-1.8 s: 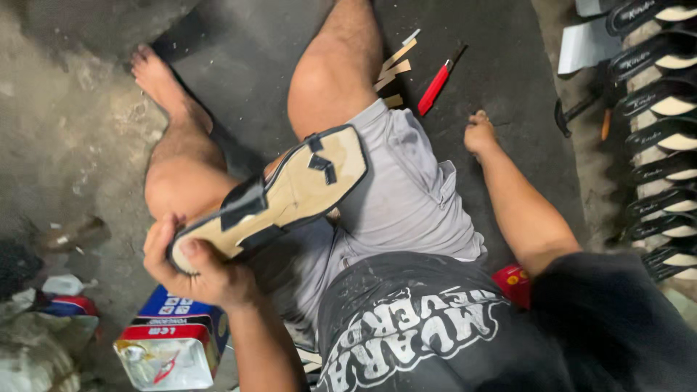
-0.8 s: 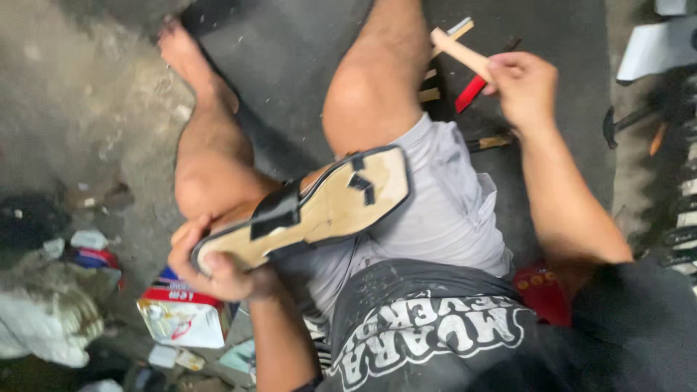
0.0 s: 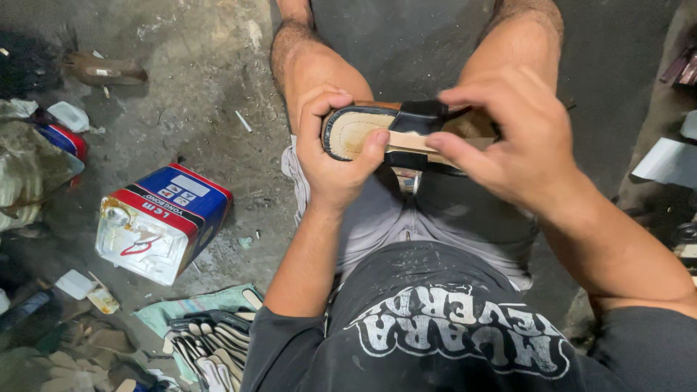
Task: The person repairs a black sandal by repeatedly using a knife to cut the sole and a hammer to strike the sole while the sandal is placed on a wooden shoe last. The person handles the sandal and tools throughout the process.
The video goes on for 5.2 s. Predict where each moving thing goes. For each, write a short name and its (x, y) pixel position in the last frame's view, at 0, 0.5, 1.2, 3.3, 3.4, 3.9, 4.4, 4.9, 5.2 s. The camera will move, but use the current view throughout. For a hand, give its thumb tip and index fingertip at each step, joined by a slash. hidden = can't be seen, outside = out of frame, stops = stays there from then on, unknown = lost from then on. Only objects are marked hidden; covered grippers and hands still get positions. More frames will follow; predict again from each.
black toe-loop sandal: (412, 136) (425, 133) (388, 175) hidden hidden hidden hidden hidden hidden
black toe-loop sandal: hidden hidden hidden hidden outside (281, 91) (306, 133) (442, 160) (448, 167)
wooden shoe last: (387, 106) (399, 104) (375, 173) (490, 229) (490, 229) (436, 231) (428, 222) (438, 147) (442, 216)
flat beige strip: (408, 142) (429, 141) hidden hidden hidden hidden hidden hidden hidden
left hand: (380, 132)/(344, 101) (370, 123)/(340, 102) (244, 172)/(329, 109) (486, 154)/(480, 119) (488, 136)/(476, 65) (307, 155)/(238, 61) (309, 230)/(278, 100) (378, 183)/(429, 126) (378, 161)/(460, 166)
right hand: (433, 139)/(448, 101) (484, 148)/(517, 97) (443, 221)/(452, 175) outside outside (497, 262)/(475, 220) (476, 262)/(469, 220) (485, 226)/(499, 184) (506, 201)/(504, 172)

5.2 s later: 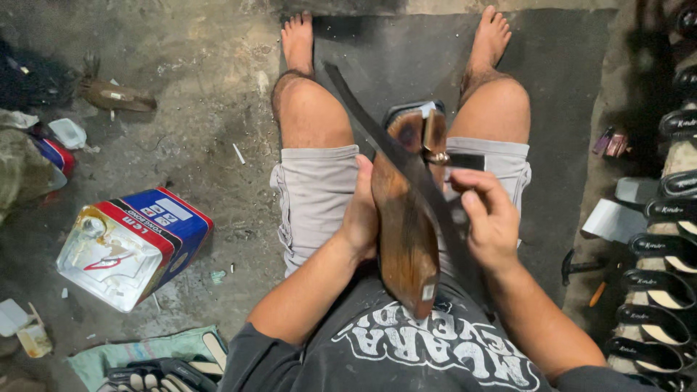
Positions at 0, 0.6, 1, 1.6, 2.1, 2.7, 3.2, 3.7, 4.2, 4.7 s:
black toe-loop sandal: (414, 169) (414, 227) (407, 238) (391, 236) (388, 241) (410, 220) (414, 245) (422, 230) (455, 231) (464, 237)
wooden shoe last: (408, 212) (432, 236) (426, 238) (423, 229) (423, 232) (414, 236) (412, 236) (414, 226) (469, 234) (481, 243)
left hand: (359, 159)/(423, 171) (426, 219)/(457, 218) (436, 204)/(430, 172) (420, 199)/(417, 169) (419, 200)/(415, 173) (422, 190)/(412, 166) (420, 200)/(413, 178) (407, 265)/(412, 172) (402, 246)/(388, 255) (415, 246)/(403, 257)
right hand: (458, 199)/(457, 179) (476, 181)/(476, 154) (465, 187)/(465, 162) (464, 200)/(463, 192) (460, 197)/(457, 187) (469, 197)/(471, 149) (464, 294)/(429, 234) (448, 252)/(448, 252) (500, 227)/(471, 212) (500, 213)/(470, 198)

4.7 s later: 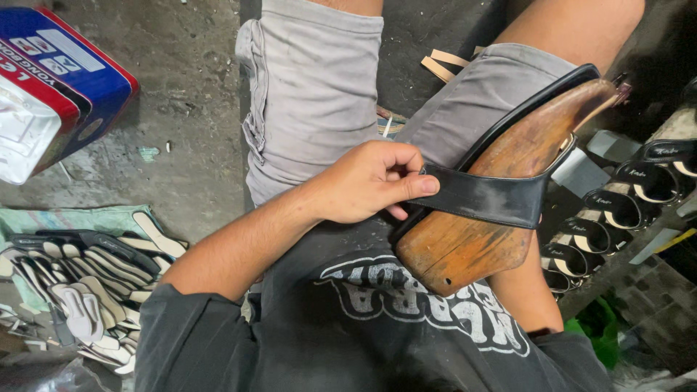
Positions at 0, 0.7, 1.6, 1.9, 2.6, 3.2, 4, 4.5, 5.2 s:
black toe-loop sandal: (490, 180) (511, 192) (531, 212) (528, 202) (413, 145) (381, 156) (416, 105) (415, 110) (416, 47)
wooden shoe last: (495, 185) (518, 196) (523, 245) (516, 234) (408, 145) (379, 160) hidden hidden (432, 50)
left hand: (434, 184)/(412, 192) (432, 197)/(430, 199) (450, 229)/(464, 222) (477, 197)/(502, 210) (407, 196)/(404, 113) (349, 198)/(388, 146) (417, 157)/(396, 72) (421, 186)/(394, 87) (367, 67)/(403, 29)
right hand: (536, 156)/(504, 127) (537, 174)/(513, 146) (547, 207)/(526, 205) (548, 179)/(517, 173) (458, 190)/(464, 182) (427, 177)/(431, 194) (417, 181)/(414, 162) (411, 201)/(420, 145) (454, 153)/(484, 98)

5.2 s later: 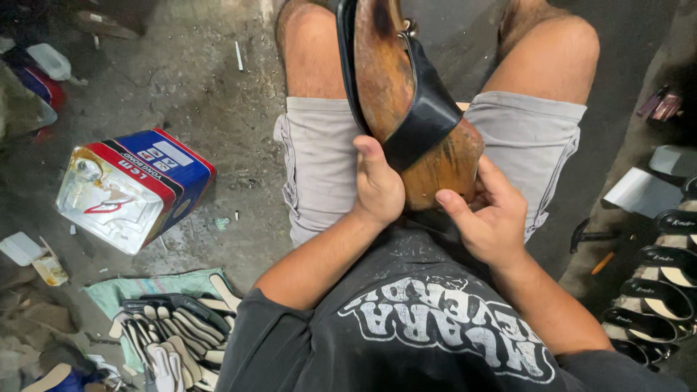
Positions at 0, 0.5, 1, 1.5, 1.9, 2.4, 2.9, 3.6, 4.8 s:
black toe-loop sandal: (401, 114) (465, 141) (472, 143) (447, 127) (463, 128) (486, 146) (459, 159) (457, 159) (464, 162)
wooden shoe last: (414, 114) (453, 120) (472, 117) (464, 80) (457, 53) (477, 86) (443, 113) (442, 113) (446, 118)
red utility knife: hidden hidden (586, 121) (586, 121) (521, 142) (608, 151) (462, 200) (463, 210) (470, 213)
left hand: (360, 137)/(392, 102) (459, 173)/(436, 107) (449, 158)/(456, 104) (434, 104)/(410, 58) (443, 112)/(439, 104) (476, 151)/(468, 138) (449, 180)/(442, 164) (450, 178)/(443, 164) (455, 183)/(450, 170)
right hand: (449, 191)/(470, 142) (471, 185)/(479, 182) (466, 174)/(492, 178) (548, 100)/(539, 113) (503, 130)/(514, 130) (595, 168)/(638, 145) (464, 240)/(480, 210) (470, 251)/(480, 221) (473, 252)/(479, 220)

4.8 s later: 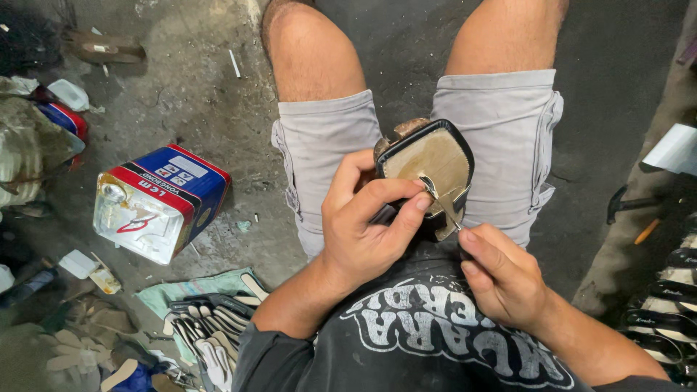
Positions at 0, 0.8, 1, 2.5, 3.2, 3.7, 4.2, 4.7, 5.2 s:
black toe-loop sandal: (430, 174) (422, 172) (418, 174) (424, 178) (427, 165) (433, 165) (425, 162) (467, 170) (492, 157)
wooden shoe last: (405, 130) (398, 126) (395, 126) (410, 135) (412, 118) (420, 119) (412, 117) (471, 120) (518, 108)
red utility knife: (453, 220) (454, 214) (455, 216) (448, 208) (444, 206) (449, 198) (441, 202) (581, 169) (621, 131)
left hand: (424, 196)/(415, 185) (417, 192)/(405, 181) (413, 191)/(402, 180) (426, 206)/(412, 195) (418, 191)/(412, 180) (425, 193)/(418, 183) (416, 190)/(409, 180) (443, 195)/(441, 185) (468, 165)/(458, 163)
right hand: (465, 257)/(462, 227) (475, 252)/(470, 227) (480, 255)/(471, 230) (460, 253)/(469, 225) (448, 236)/(460, 209) (455, 236)/(464, 208) (449, 238)/(454, 210) (488, 214)/(550, 167) (489, 160)/(556, 143)

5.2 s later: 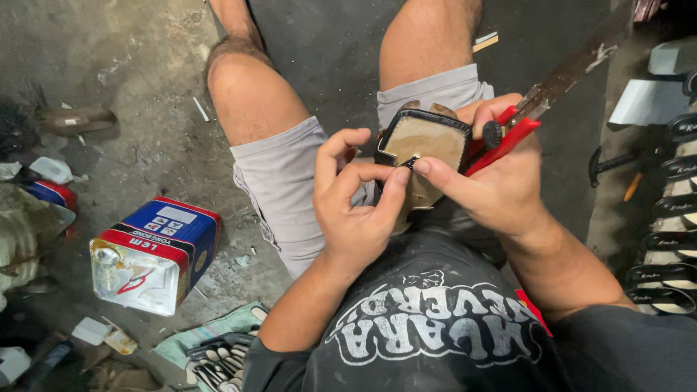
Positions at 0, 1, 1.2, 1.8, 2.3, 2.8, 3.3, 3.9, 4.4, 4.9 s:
black toe-loop sandal: (423, 158) (367, 155) (350, 145) (363, 126) (362, 128) (360, 136) (348, 139) (341, 138) (346, 129) (310, 142)
wooden shoe last: (433, 110) (368, 150) (339, 132) (307, 104) (306, 110) (322, 113) hidden hidden hidden (290, 120)
red utility knife: (523, 114) (500, 77) stops
wooden-handled hammer: hidden (496, 150) (494, 155) (656, 261) (480, 119) (485, 170) (482, 208) (423, 194) (531, 54) (517, 143)
left hand: (402, 171)/(392, 171) (317, 189)/(326, 102) (289, 170)/(257, 116) (298, 120)/(268, 101) (295, 128)/(272, 116) (291, 125)/(269, 114) (281, 131)/(269, 118) (267, 125)/(265, 113) (271, 130)/(257, 116) (247, 150)/(215, 130)
right hand: (423, 161)/(476, 134) (476, 137)/(490, 139) (478, 139)/(482, 140) (490, 182)/(507, 151) (500, 167)/(528, 123) (482, 217)/(495, 172) (441, 211)/(426, 185) (432, 212)/(404, 192) (509, 104)/(538, 61) (473, 130)/(476, 139)

